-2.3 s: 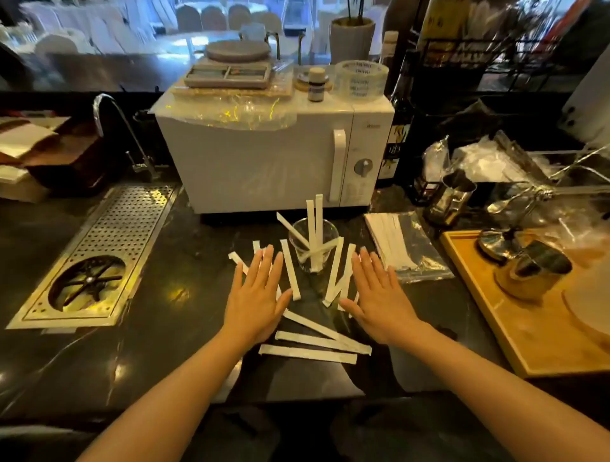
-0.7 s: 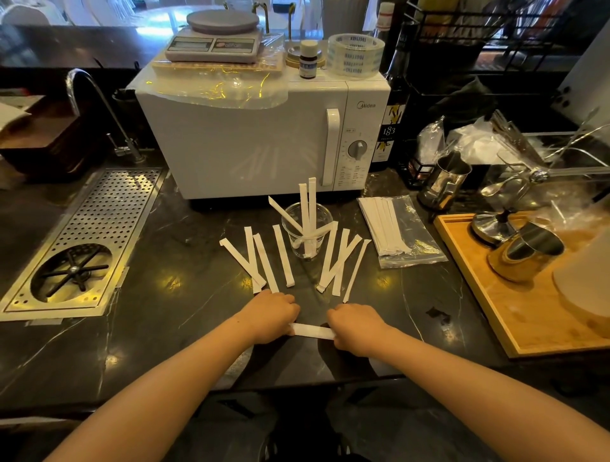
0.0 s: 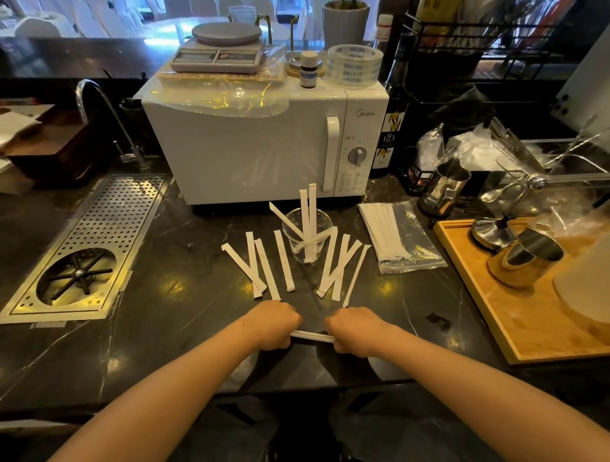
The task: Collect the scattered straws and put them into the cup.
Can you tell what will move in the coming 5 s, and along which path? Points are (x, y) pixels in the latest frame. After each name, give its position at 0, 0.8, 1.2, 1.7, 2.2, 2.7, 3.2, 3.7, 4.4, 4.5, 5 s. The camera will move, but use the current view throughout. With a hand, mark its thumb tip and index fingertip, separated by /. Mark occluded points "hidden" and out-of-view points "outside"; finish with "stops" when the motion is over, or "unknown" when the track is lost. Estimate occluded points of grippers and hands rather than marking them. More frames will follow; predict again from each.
bundle of white paper-wrapped straws: (311, 336) (308, 247) (291, 263) (278, 261) (282, 261) (287, 254) (291, 244) (288, 239) (242, 247) (232, 249) (212, 262)
small bunch of white paper-wrapped straws: (343, 269) (343, 269) (343, 269) (343, 269) (341, 268) (353, 270) (340, 225) (290, 224) hidden hidden hidden
left hand: (291, 332)/(291, 327) (319, 232)/(320, 224) (294, 240)/(309, 257) (282, 240)/(293, 257) (287, 240)/(296, 256) (295, 236)/(303, 253) (304, 227)/(305, 238) (283, 213)/(307, 216) (243, 223)/(257, 245) (233, 226)/(246, 247) (217, 238)/(227, 260)
right hand: (337, 336)/(336, 330) (309, 283)/(312, 282) (307, 292)/(304, 290) (364, 271)/(324, 248) (349, 274)/(326, 263) (350, 277)/(340, 273) (325, 239)/(325, 236) (279, 225)/(276, 223) (252, 223)/(260, 210) (249, 235)/(260, 213) (241, 271)/(270, 233)

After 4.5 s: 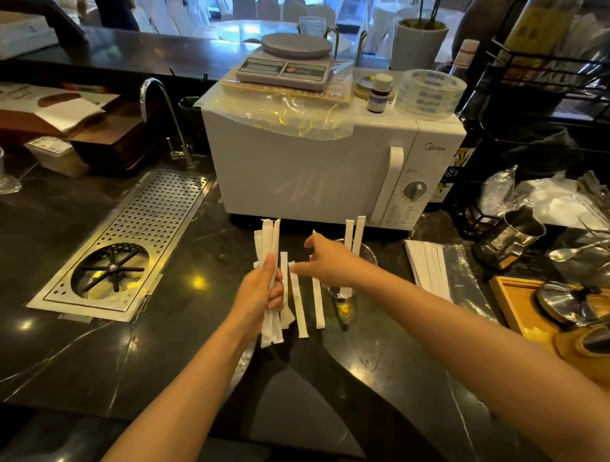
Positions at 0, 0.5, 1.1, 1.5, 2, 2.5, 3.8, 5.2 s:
bundle of white paper-wrapped straws: (270, 283) (249, 291) (241, 292) (245, 290) (253, 285) (303, 287) (377, 300) (411, 226)
small bunch of white paper-wrapped straws: (299, 298) (288, 295) (282, 297) (276, 288) (282, 285) (311, 299) hidden hidden
left hand: (273, 253)/(283, 279) (253, 262)/(260, 288) (246, 262)/(251, 288) (251, 262)/(254, 287) (259, 256)/(264, 280) (322, 278)/(323, 262) (403, 310)/(415, 303) (421, 226)/(433, 222)
right hand: (288, 265)/(301, 240) (271, 296)/(306, 258) (282, 295)/(299, 275) (293, 293)/(293, 290) (283, 287)/(290, 293) (300, 291)/(301, 293) (364, 310)/(355, 296) (390, 203)/(385, 189)

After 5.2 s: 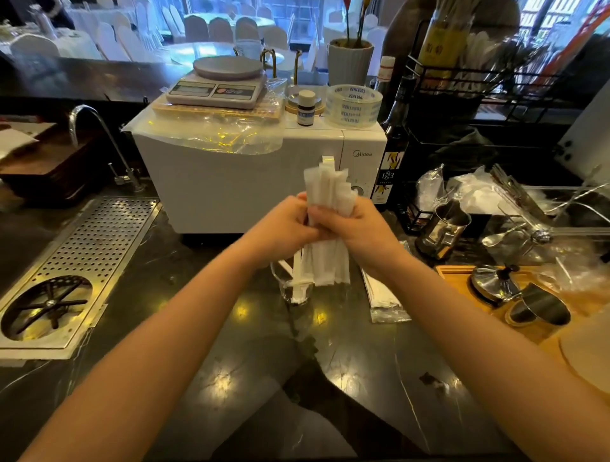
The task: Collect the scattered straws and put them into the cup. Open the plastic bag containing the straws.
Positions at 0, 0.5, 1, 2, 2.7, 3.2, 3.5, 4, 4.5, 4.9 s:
bundle of white paper-wrapped straws: (328, 227) (301, 237) (297, 251) stops
clear plastic zip bag: (389, 291) (389, 291) (389, 291) (389, 291) (389, 291) (389, 291) (389, 291) (393, 276) (397, 267) (395, 259)
flat stack of white paper-wrapped straws: (380, 291) (380, 291) (380, 291) (380, 291) (380, 291) (380, 291) (380, 291) (382, 269) (386, 261) (393, 265)
left hand: (339, 227)/(345, 221) (306, 227)/(311, 225) (287, 227)/(283, 200) (282, 233)/(287, 208) (293, 224)/(290, 189) (398, 232)/(397, 192) (400, 296)/(397, 257) (395, 316)/(393, 301) (398, 292)/(392, 290) (407, 238)/(401, 252)
right hand: (307, 208)/(298, 196) (287, 220)/(277, 207) (295, 228)/(297, 197) (286, 248)/(283, 216) (304, 234)/(306, 198) (392, 235)/(407, 202) (410, 282)/(423, 251) (421, 314)/(411, 299) (423, 288)/(416, 287) (422, 238)/(416, 230)

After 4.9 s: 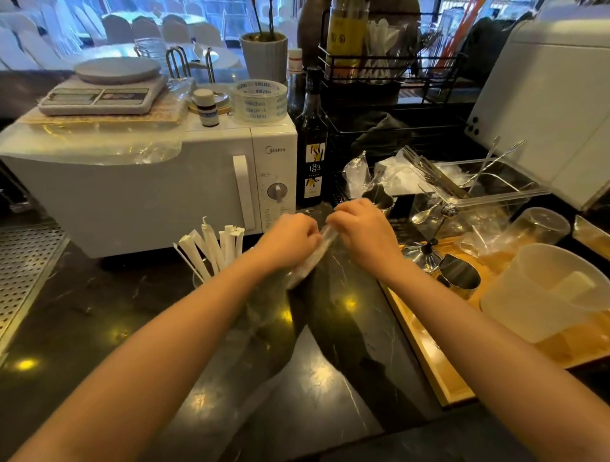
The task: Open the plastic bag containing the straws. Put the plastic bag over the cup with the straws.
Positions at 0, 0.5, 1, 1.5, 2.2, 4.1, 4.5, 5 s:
clear plastic zip bag: (315, 252) (273, 302) (241, 337) (237, 337) (237, 327) (181, 311) (212, 212) (218, 203)
flat stack of white paper-wrapped straws: (311, 259) (267, 320) (234, 357) (228, 356) (232, 345) (169, 297) (202, 202) (208, 198)
left hand: (321, 230)/(317, 246) (284, 253)/(279, 270) (251, 307)/(243, 321) (239, 286)/(243, 307) (233, 299)/(226, 318) (169, 242)/(172, 235) (185, 200)/(207, 194) (212, 210)/(207, 174)
right hand: (337, 228)/(332, 220) (271, 270)/(278, 261) (216, 330)/(235, 321) (223, 309)/(223, 321) (242, 304)/(244, 318) (169, 258)/(154, 269) (200, 196)/(181, 183) (206, 198)/(194, 178)

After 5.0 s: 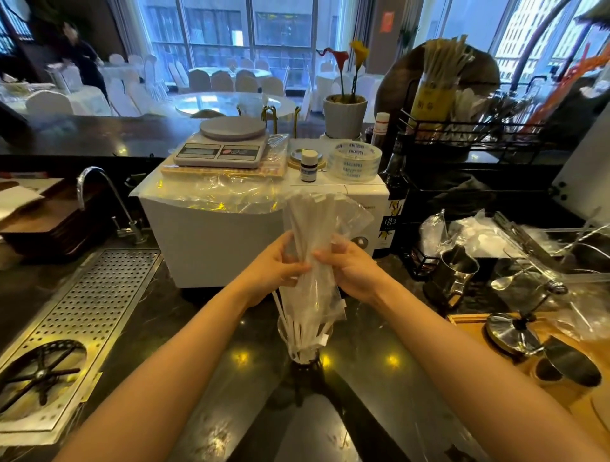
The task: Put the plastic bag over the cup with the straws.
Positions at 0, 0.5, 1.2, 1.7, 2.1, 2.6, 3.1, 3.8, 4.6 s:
clear plastic zip bag: (318, 257) (315, 270) (311, 278) (311, 269) (332, 209) (369, 217) (412, 256) (405, 344) (400, 335)
flat stack of white paper-wrapped straws: (313, 252) (309, 309) (309, 309) (309, 309) hidden hidden hidden hidden hidden
left hand: (315, 264)/(314, 231) (305, 274)/(307, 237) (306, 274)/(314, 267) (299, 260)/(310, 253) (313, 207)/(320, 204) (348, 199)/(356, 205) (377, 235)/(387, 241) (389, 346)/(376, 317) (397, 370)/(380, 334)
right hand: (310, 252)/(301, 233) (309, 264)/(304, 230) (311, 277)/(302, 270) (314, 260)/(302, 258) (329, 235)/(344, 195) (382, 251)/(386, 226) (448, 297)/(458, 280) (451, 374)/(432, 357) (391, 354)/(401, 325)

